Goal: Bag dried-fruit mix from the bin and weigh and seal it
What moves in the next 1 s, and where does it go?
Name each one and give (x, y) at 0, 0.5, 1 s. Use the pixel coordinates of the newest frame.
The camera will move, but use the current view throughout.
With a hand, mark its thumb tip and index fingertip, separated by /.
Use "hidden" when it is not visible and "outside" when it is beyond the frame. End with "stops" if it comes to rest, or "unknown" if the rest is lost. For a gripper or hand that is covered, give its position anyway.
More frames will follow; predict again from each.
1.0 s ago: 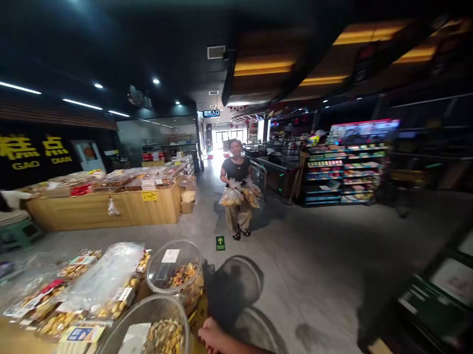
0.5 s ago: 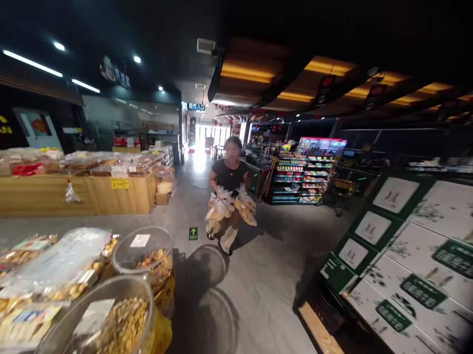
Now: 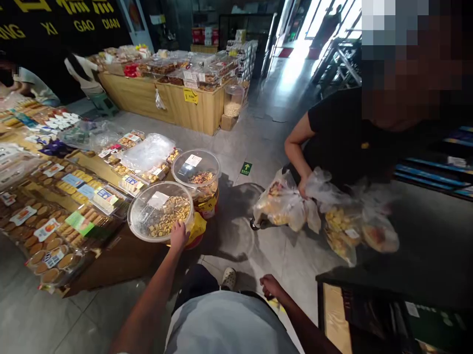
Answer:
left hand: (188, 230)/(185, 228) (188, 226)/(186, 228) (189, 214)/(190, 220)

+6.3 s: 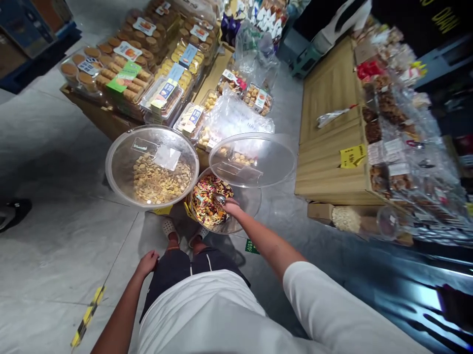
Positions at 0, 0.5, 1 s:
metal scoop: (220, 200) (223, 222) (226, 209)
right hand: (224, 207)/(224, 206) (231, 225)/(228, 221) (229, 211)/(229, 213)

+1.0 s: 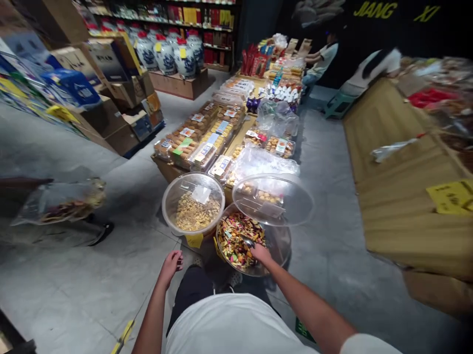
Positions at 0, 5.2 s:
left hand: (182, 248)/(182, 252) (178, 272)/(177, 275)

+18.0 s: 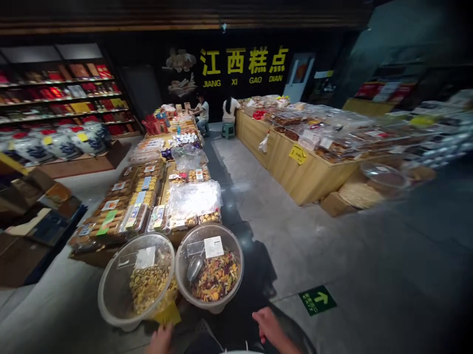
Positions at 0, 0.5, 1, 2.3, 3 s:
clear plastic bag: hidden hidden hidden (193, 194) (182, 256)
right hand: (253, 312)/(260, 322) (217, 270)/(219, 279) (221, 234)/(218, 255) (220, 248)/(220, 255) (211, 245)/(210, 248)

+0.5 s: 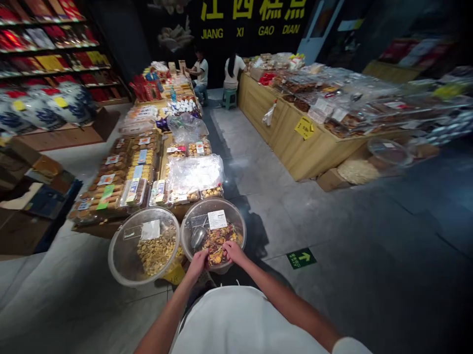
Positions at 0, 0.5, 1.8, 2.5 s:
clear plastic bag: hidden hidden (195, 169) (187, 230)
left hand: (209, 247)/(207, 260) (185, 214)/(191, 233) (193, 189)/(193, 186) (171, 255)/(176, 261)
right hand: (221, 243)/(223, 250) (226, 210)/(224, 230) (224, 223)/(224, 229) (216, 220)/(215, 224)

